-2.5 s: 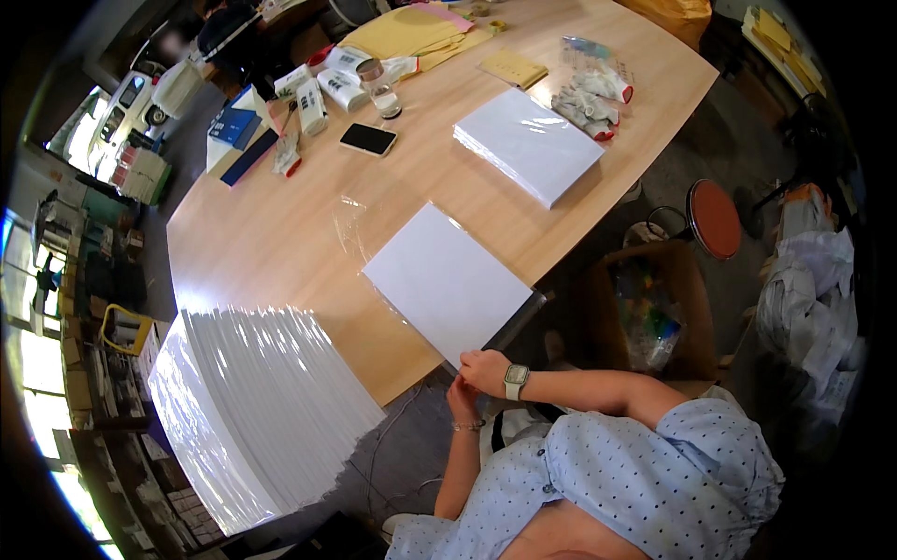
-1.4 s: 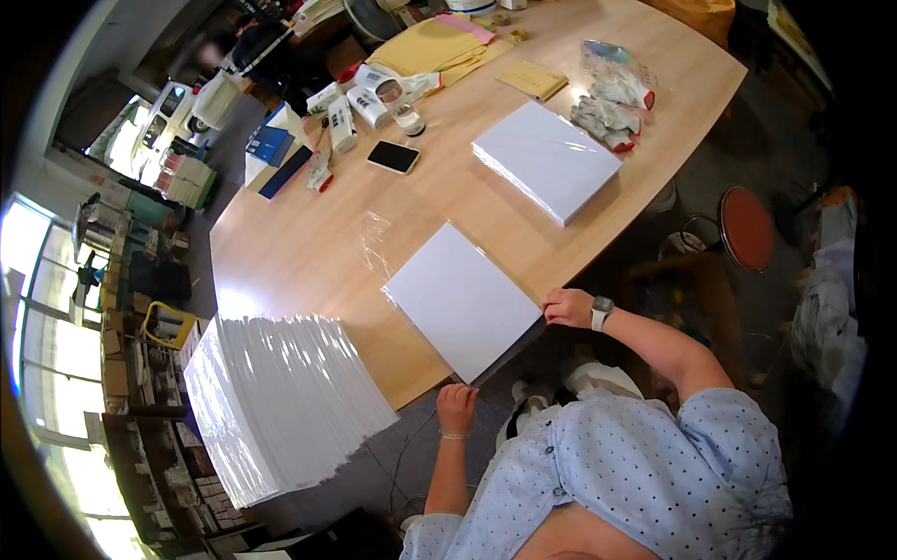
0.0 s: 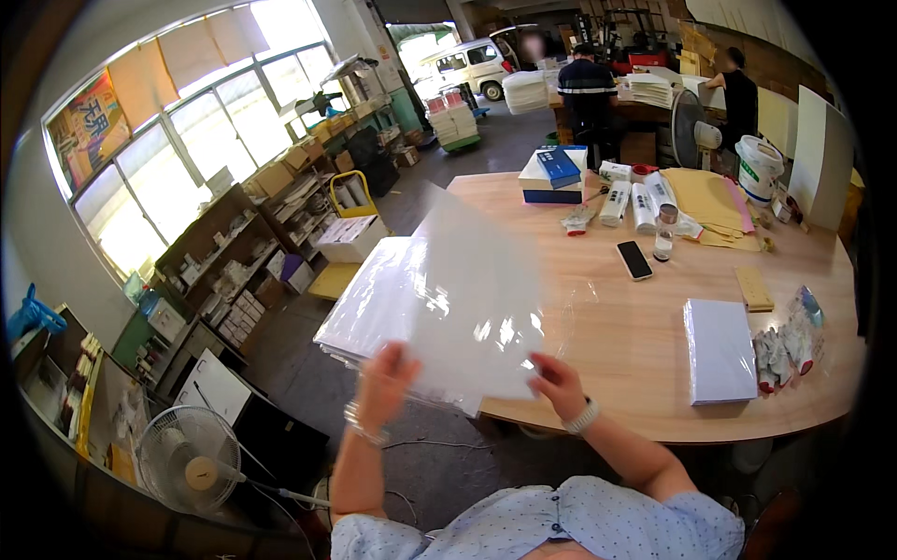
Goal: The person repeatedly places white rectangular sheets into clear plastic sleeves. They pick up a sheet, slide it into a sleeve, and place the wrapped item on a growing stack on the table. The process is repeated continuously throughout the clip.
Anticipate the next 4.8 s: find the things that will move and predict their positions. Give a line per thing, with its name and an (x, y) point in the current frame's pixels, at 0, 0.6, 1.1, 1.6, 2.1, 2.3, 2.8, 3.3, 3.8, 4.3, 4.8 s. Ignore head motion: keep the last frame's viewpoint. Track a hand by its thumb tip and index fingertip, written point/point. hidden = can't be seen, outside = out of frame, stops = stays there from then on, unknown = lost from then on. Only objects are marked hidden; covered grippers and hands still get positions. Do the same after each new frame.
white sheet in clear sleeve: (474, 301) (401, 277) stops
white rectangular sheet: (722, 350) (722, 350) (722, 350) (722, 350) (725, 349) (722, 352) (724, 350) (729, 357) (727, 378) (725, 379) (721, 393)
clear plastic wrapper with printed design: (722, 350) (722, 350) (722, 350) (722, 350) (725, 349) (722, 355) (723, 355) (730, 360) (727, 378) (725, 377) (712, 384)
left hand: (413, 361)/(408, 358) (322, 396)/(319, 387) (527, 443)/(528, 440) (705, 373)/(711, 368) (701, 379)/(706, 375) (702, 380)/(707, 376) (705, 403)/(711, 389) (716, 391)/(715, 390) (723, 425)/(722, 422) (699, 359)/(702, 350) (687, 352)/(683, 349)
right hand: (532, 381)/(531, 357) (510, 389)/(503, 377) (714, 395)/(715, 392) (701, 393)/(704, 391) (707, 404)/(708, 401) (706, 428)/(710, 424) (716, 416)/(712, 413) (715, 408)/(713, 408) (724, 436)/(724, 436) (728, 432)/(725, 436) (735, 440)/(735, 438)

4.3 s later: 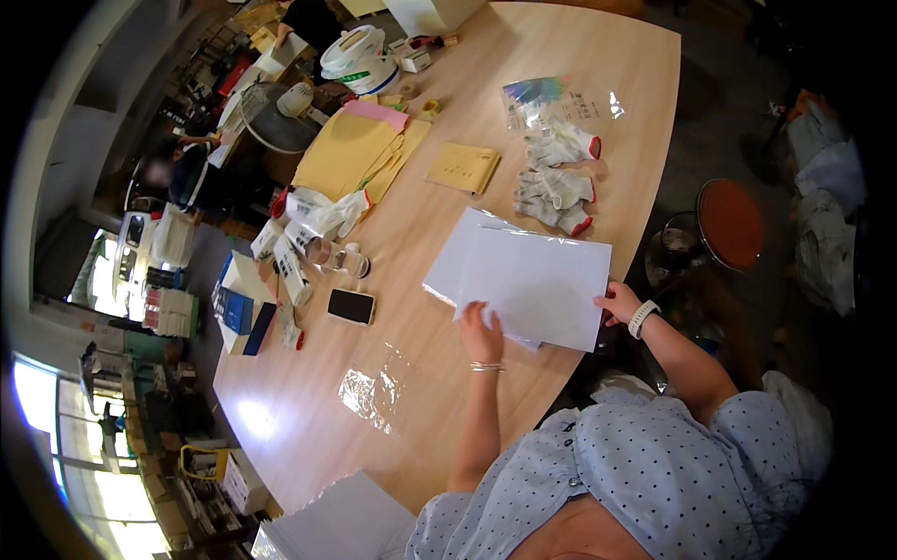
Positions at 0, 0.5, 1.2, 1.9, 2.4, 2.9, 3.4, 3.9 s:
white rectangular sheet: (535, 287) (547, 297) (749, 420) (770, 434) (673, 401) (522, 443) (498, 411) (497, 419)
clear plastic wrapper with printed design: (533, 287) (530, 292) (655, 345) (692, 371) hidden hidden hidden hidden
clear plastic sleeve: (385, 393) (385, 393) (385, 393) (385, 393) (385, 393) (402, 390) (403, 394) (403, 398)
left hand: (493, 313)/(484, 305) (477, 306)/(472, 304) (590, 337)/(588, 336) (651, 378)/(646, 373) (425, 433)/(422, 427) (424, 413)/(419, 411) (415, 429)/(405, 428) (425, 431)/(430, 433)
right hand: (595, 300)/(597, 301) (612, 308)/(610, 301) (777, 456)/(778, 441) (776, 480)/(779, 468) (728, 418)/(726, 400) (597, 445)/(589, 429) (566, 412)/(559, 400) (564, 414)/(558, 404)

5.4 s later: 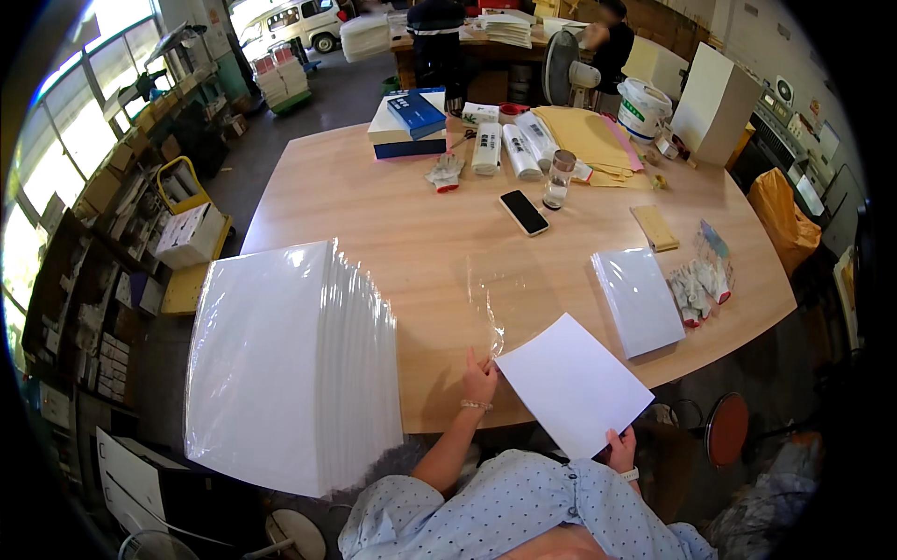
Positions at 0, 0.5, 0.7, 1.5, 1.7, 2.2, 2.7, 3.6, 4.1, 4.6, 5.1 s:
white rectangular sheet: (573, 385) (571, 388) (565, 392) (584, 419) (575, 420) (570, 407) (574, 392) (560, 397) (552, 390) (545, 354) (548, 349)
clear plastic sleeve: (512, 305) (511, 309) (523, 313) (524, 300) (532, 312) (537, 304) (524, 313) (503, 317) (506, 315) (504, 295) (507, 309)
left hand: (491, 366)/(470, 348) (491, 373)/(466, 352) (499, 368)/(475, 350) (515, 343)/(513, 341) (515, 337)/(510, 330) (518, 346)/(521, 333) (497, 348)/(492, 353) (509, 391)/(523, 390) (488, 357)/(491, 357) (490, 327)/(481, 324) (510, 350)/(500, 347)
right hand: (611, 431)/(614, 417) (604, 436)/(607, 424) (592, 443)/(595, 430) (625, 467)/(626, 452) (624, 463)/(622, 448) (613, 447)/(610, 437) (604, 439)/(606, 427) (593, 448)/(596, 435) (580, 441)/(584, 432) (575, 401)/(576, 392) (589, 385)/(586, 376)

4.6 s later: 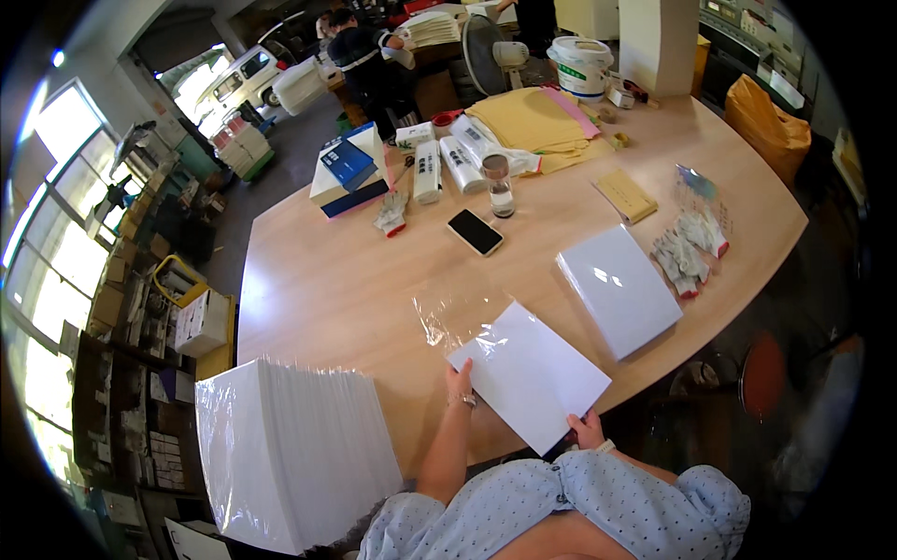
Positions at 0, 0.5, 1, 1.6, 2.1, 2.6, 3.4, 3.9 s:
white rectangular sheet: (530, 375) (531, 370) (531, 392) (545, 411) (560, 406) (549, 404) (526, 379) (524, 385)
clear plastic sleeve: (476, 325) (477, 344) (487, 364) (522, 390) (541, 388) (534, 384) (526, 379) (526, 388)
left hand: (471, 359)/(464, 356) (493, 380)/(484, 377) (493, 407)/(485, 406) (539, 454)/(531, 446) (531, 455)/(532, 450) (555, 451)/(558, 441) (550, 447)/(558, 444) (514, 465)/(517, 466)
right hand: (570, 416)/(571, 405) (581, 398)/(578, 388) (582, 424)/(581, 411) (582, 456)/(587, 442) (590, 451)/(596, 438) (577, 452)/(583, 440) (558, 425)/(558, 423) (583, 437)/(588, 432)

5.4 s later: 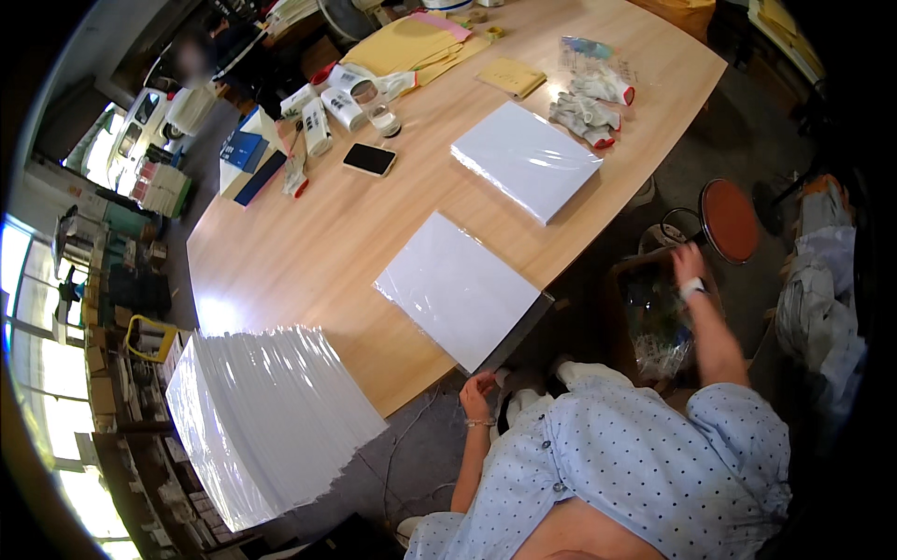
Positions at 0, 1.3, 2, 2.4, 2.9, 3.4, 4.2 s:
white rectangular sheet: (458, 290) (451, 295) (454, 292) (445, 290) (210, 393) (225, 419) hidden
clear plastic sleeve: (462, 294) (451, 295) (454, 292) (445, 290) (210, 393) (225, 419) hidden
left hand: (471, 379)/(483, 375) (474, 381)/(469, 381) (449, 374)/(461, 368) (447, 346)/(443, 345) (216, 532)/(211, 525) (355, 431)/(352, 424) (527, 212)/(520, 187)
right hand: (659, 259)/(660, 259) (544, 296)/(544, 292) (544, 283)/(541, 279) (521, 307)/(509, 296) (293, 437)/(266, 422) (432, 420)/(426, 417) (626, 455)/(622, 456)

